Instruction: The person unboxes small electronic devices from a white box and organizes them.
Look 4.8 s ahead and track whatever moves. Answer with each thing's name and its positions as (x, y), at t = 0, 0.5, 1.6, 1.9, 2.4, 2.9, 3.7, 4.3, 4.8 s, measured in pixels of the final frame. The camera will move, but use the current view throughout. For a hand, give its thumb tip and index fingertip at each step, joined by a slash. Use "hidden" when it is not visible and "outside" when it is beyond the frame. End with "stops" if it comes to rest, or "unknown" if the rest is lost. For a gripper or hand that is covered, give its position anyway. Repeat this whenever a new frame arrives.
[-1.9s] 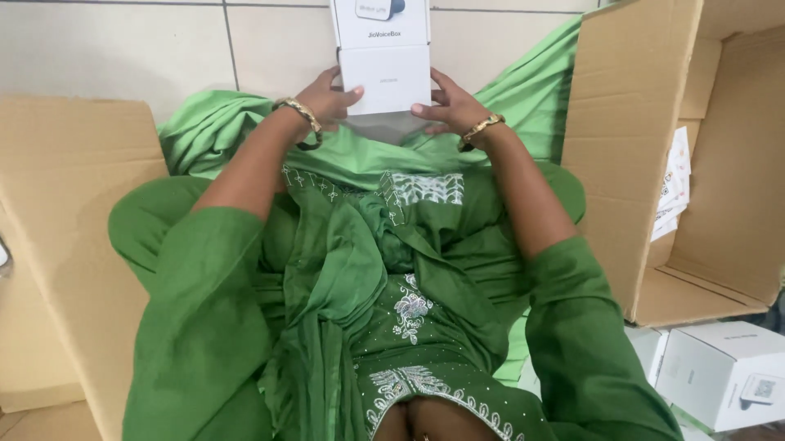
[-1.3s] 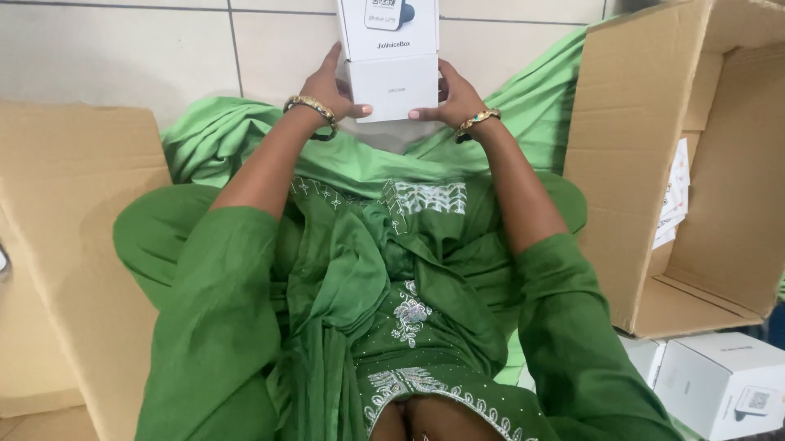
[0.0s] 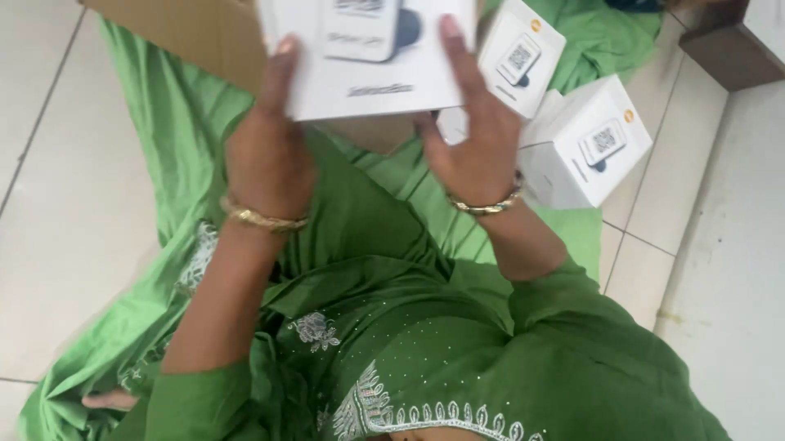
white JioVoiceBox box: (368, 51) (567, 51) (605, 83) stops
white JioVoiceBox box: hidden hidden (90, 144) (94, 150) (72, 174) (102, 153) (95, 184) (95, 184) (117, 184)
QR code card: hidden hidden hidden hidden hidden (103, 145) (142, 115) outside outside
plastic-wrapped QR speaker device: hidden hidden hidden hidden hidden hidden (87, 178) (87, 178) (106, 186)
left hand: (292, 117)/(289, 54) (461, 156)/(488, 108) (133, 194)/(112, 201) (134, 191)/(134, 195) (81, 206)/(139, 213) (130, 192)/(74, 186) (174, 173)/(110, 167) (295, 49)/(266, 2) (159, 233)/(84, 216)
right hand: (412, 108)/(451, 29) (541, 128)/(584, 77) (120, 152)/(114, 96) (117, 165)/(144, 113) (143, 159)/(128, 159) unknown

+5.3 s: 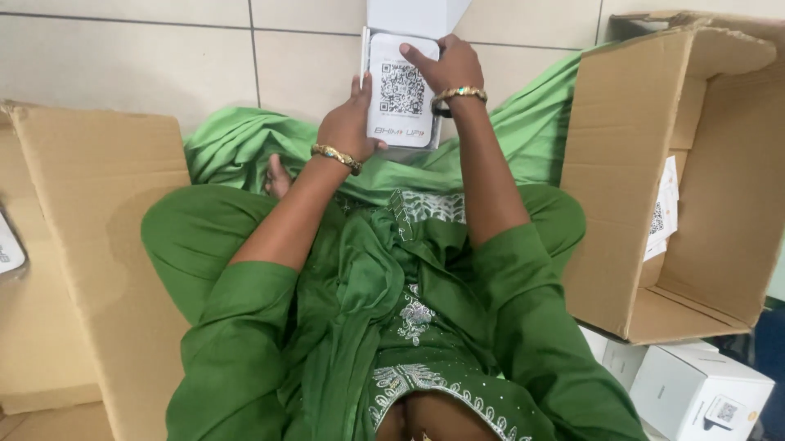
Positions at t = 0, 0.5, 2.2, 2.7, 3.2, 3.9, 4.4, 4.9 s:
white JioVoiceBox box: (402, 88) (399, 73) (388, 74) (388, 74) (388, 74) (388, 74) (395, 98) (414, 98)
plastic-wrapped QR speaker device: (402, 91) (410, 96) hidden hidden hidden hidden outside outside
left hand: (382, 151)/(363, 71) (409, 143)/(373, 28) unknown
right hand: (403, 52)/(441, 53) (424, 72)/(430, 64) (7, 286)/outside (7, 300)/outside (16, 293)/outside (523, 7)/(479, 24) (448, 98)/(460, 29) (435, 99)/(459, 53)

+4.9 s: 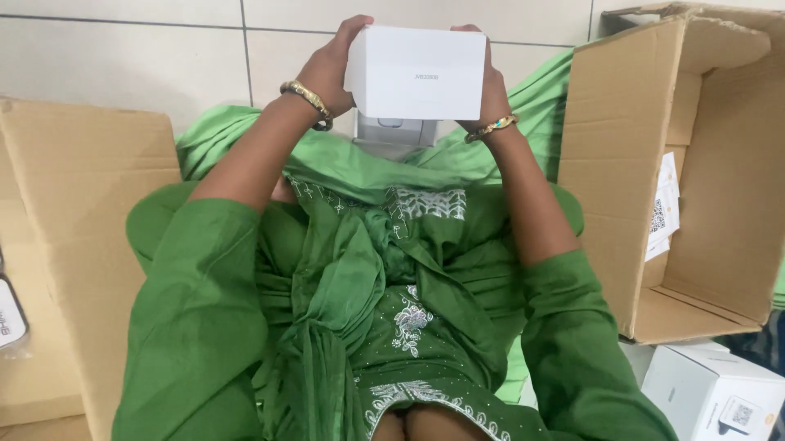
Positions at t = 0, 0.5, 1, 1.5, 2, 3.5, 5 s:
white JioVoiceBox box: (417, 80) (403, 107) (387, 85) (384, 90) (392, 66) (719, 337) hidden
left hand: (365, 91)/(368, 18) (334, 101)/(372, 40) (355, 111)/(328, 75) (362, 136)/(344, 118) (342, 117)/(360, 49) (585, 330)/(623, 320) (129, 263)/(89, 246)
right hand: (439, 79)/(463, 29) (458, 113)/(456, 67) (402, 127)/(434, 90) (400, 141)/(406, 116) (410, 129)/(419, 64) (670, 365)/(705, 368) (446, 190)/(459, 160)

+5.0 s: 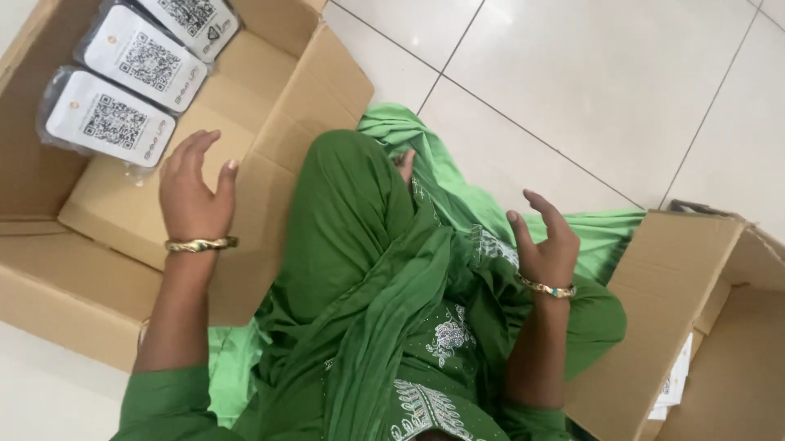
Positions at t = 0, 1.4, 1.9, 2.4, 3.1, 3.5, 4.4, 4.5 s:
white JioVoiceBox box: hidden (494, 144) (492, 134) (497, 132) (488, 121) (483, 125) (511, 134) (494, 137)
left hand: (240, 165)/(221, 136) (450, 155)/(422, 150) (450, 140)/(425, 160) (452, 125)/(423, 116) (454, 128)/(429, 129) (447, 120)/(436, 137) (446, 144)/(441, 116) (449, 146)/(445, 113)
right hand: (512, 211)/(531, 191) (489, 164)/(508, 173) (493, 169)/(482, 183) (492, 147)/(539, 122) (485, 146)/(495, 151) (493, 149)/(480, 166) (604, 124)/(633, 106) unknown

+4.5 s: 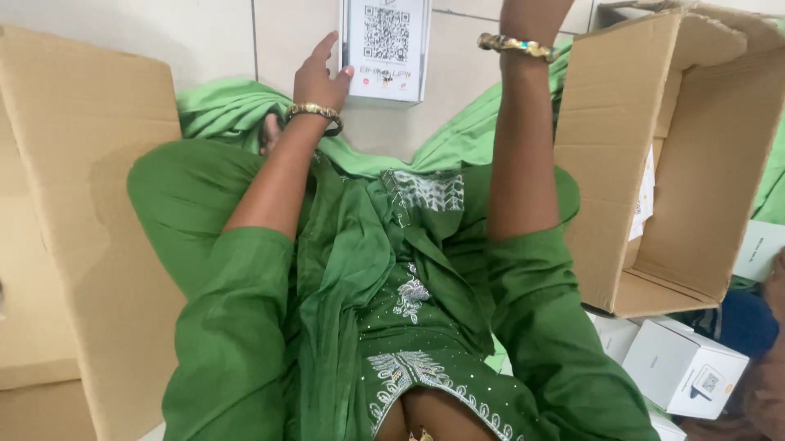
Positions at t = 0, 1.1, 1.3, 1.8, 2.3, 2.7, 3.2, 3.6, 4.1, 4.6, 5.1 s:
white JioVoiceBox box: (385, 49) (456, 124) (456, 124) (403, 123) (386, 118) (363, 91) stops
QR code card: (385, 43) (695, 190) (650, 228) stops
plastic-wrapped QR speaker device: hidden (483, 129) (483, 129) (419, 127) (389, 118) (388, 163) outside outside outside outside outside
left hand: (351, 72)/(331, 31) (631, 175)/(655, 121) (573, 148)/(596, 109) (373, 177)/(350, 93) (368, 179)/(341, 82) (409, 153)/(358, 14) outside outside outside outside outside

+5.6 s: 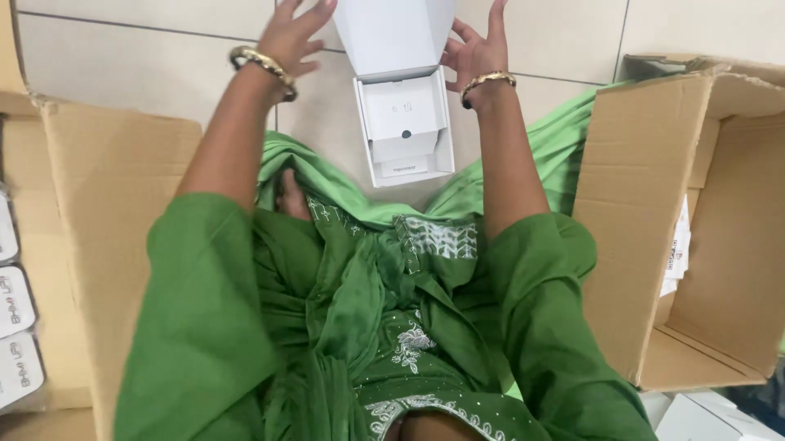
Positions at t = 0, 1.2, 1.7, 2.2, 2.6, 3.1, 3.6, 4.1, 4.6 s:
white JioVoiceBox box: (404, 123) (421, 123) (423, 129) (410, 142) (401, 109) (404, 109) (405, 114) (401, 117) (387, 106)
left hand: (331, 13)/(307, 1) (386, 136)/(379, 73) (378, 140)/(382, 78) (354, 150)/(387, 97) (371, 160)/(356, 121) (378, 163)/(355, 119) (379, 169)/(360, 129) (379, 174)/(357, 133) (371, 163)/(339, 74)
right hand: outside/(447, 17) (455, 134)/(476, 67) (456, 136)/(478, 82) (450, 161)/(449, 127) (419, 161)/(430, 132) (419, 169)/(442, 120) (424, 173)/(446, 116) (423, 175)/(445, 116) (416, 169)/(439, 100)

